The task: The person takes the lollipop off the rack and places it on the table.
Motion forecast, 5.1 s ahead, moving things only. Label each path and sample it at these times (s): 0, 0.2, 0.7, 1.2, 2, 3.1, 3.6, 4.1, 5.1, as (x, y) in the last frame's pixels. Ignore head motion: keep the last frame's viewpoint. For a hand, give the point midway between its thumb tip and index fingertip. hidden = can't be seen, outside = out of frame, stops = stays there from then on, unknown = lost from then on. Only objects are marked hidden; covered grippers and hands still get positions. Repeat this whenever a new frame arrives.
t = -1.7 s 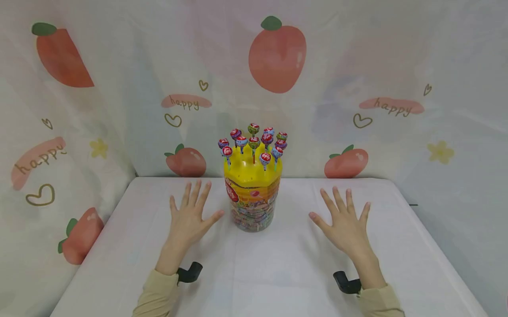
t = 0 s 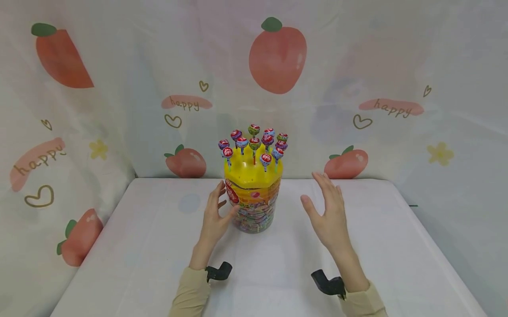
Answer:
blue lollipop with yellow stick: (266, 160) (266, 160) (266, 160) (266, 160) (267, 161) (275, 156) (293, 171) (300, 188) (296, 206)
right hand: (316, 185) (313, 183) (298, 177) (284, 171) (276, 162) (283, 157) (301, 170) (309, 187) (305, 204)

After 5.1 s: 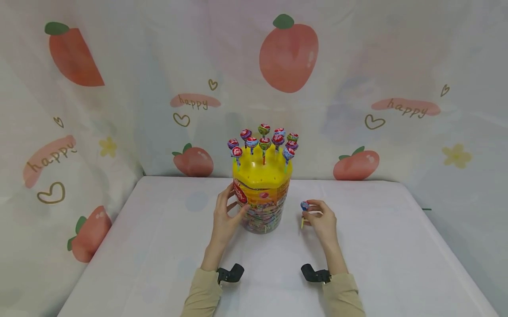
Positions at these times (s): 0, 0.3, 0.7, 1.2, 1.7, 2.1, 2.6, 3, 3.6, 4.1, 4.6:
blue lollipop with yellow stick: (305, 208) (303, 213) (301, 215) stops
right hand: (313, 206) (312, 211) (311, 214) (310, 215) (314, 212) (312, 206) (305, 198) (306, 188) (306, 170) (301, 162) (299, 158)

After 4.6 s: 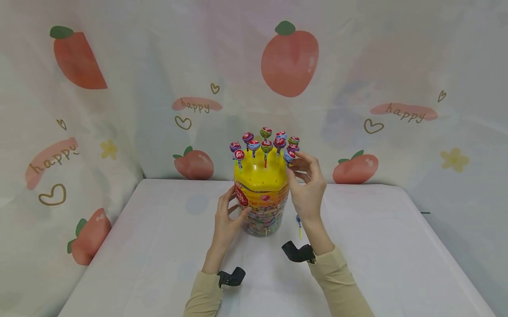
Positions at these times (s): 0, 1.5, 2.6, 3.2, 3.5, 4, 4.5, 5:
blue lollipop with green stick: (290, 158) (309, 179) (310, 200) (314, 210) (313, 216) (310, 218) stops
right hand: (301, 161) (319, 182) (320, 202) (323, 211) (324, 217) stops

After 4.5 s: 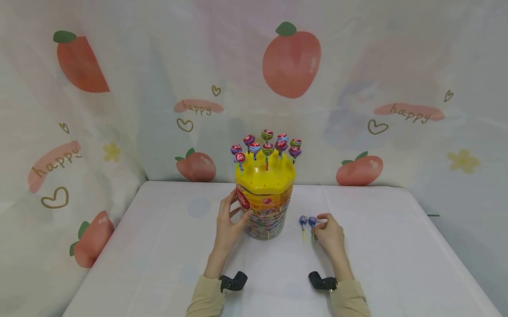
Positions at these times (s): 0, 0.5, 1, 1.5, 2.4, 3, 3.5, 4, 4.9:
purple lollipop with yellow stick: (295, 152) (295, 152) (295, 152) (295, 152) (295, 152) (295, 152) (295, 152) (296, 149) (313, 164)
right hand: (325, 222) (326, 222) (328, 215) (330, 203) (322, 176) (309, 158) (306, 156) (308, 152) (322, 168)

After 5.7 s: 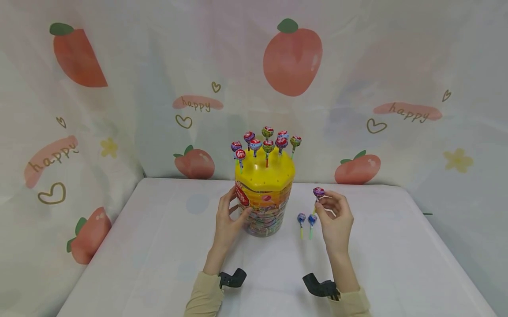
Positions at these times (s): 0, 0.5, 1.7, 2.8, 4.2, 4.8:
purple lollipop with yellow stick: (318, 194) (321, 198) (320, 218) (321, 220) hidden hidden
right hand: (329, 196) (331, 203) (332, 221) (334, 222) (320, 192) (312, 170)

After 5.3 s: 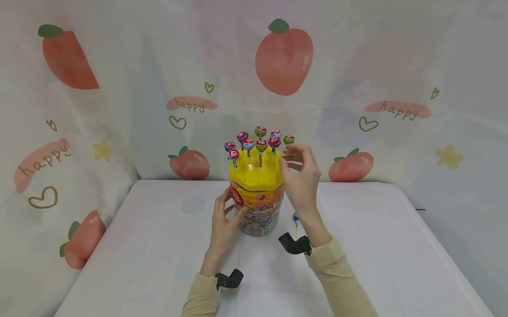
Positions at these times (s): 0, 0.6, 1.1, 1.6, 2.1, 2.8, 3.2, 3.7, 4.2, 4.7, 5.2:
purple lollipop with yellow stick: (275, 143) (275, 143) (275, 142) (283, 138) (300, 154) (315, 182) (320, 195) (326, 201) (325, 208) (325, 216) (324, 219)
right hand: (293, 152) (285, 147) (285, 146) (293, 141) (309, 156) (324, 183) (329, 196) (335, 202) (335, 211) (336, 218) (337, 221)

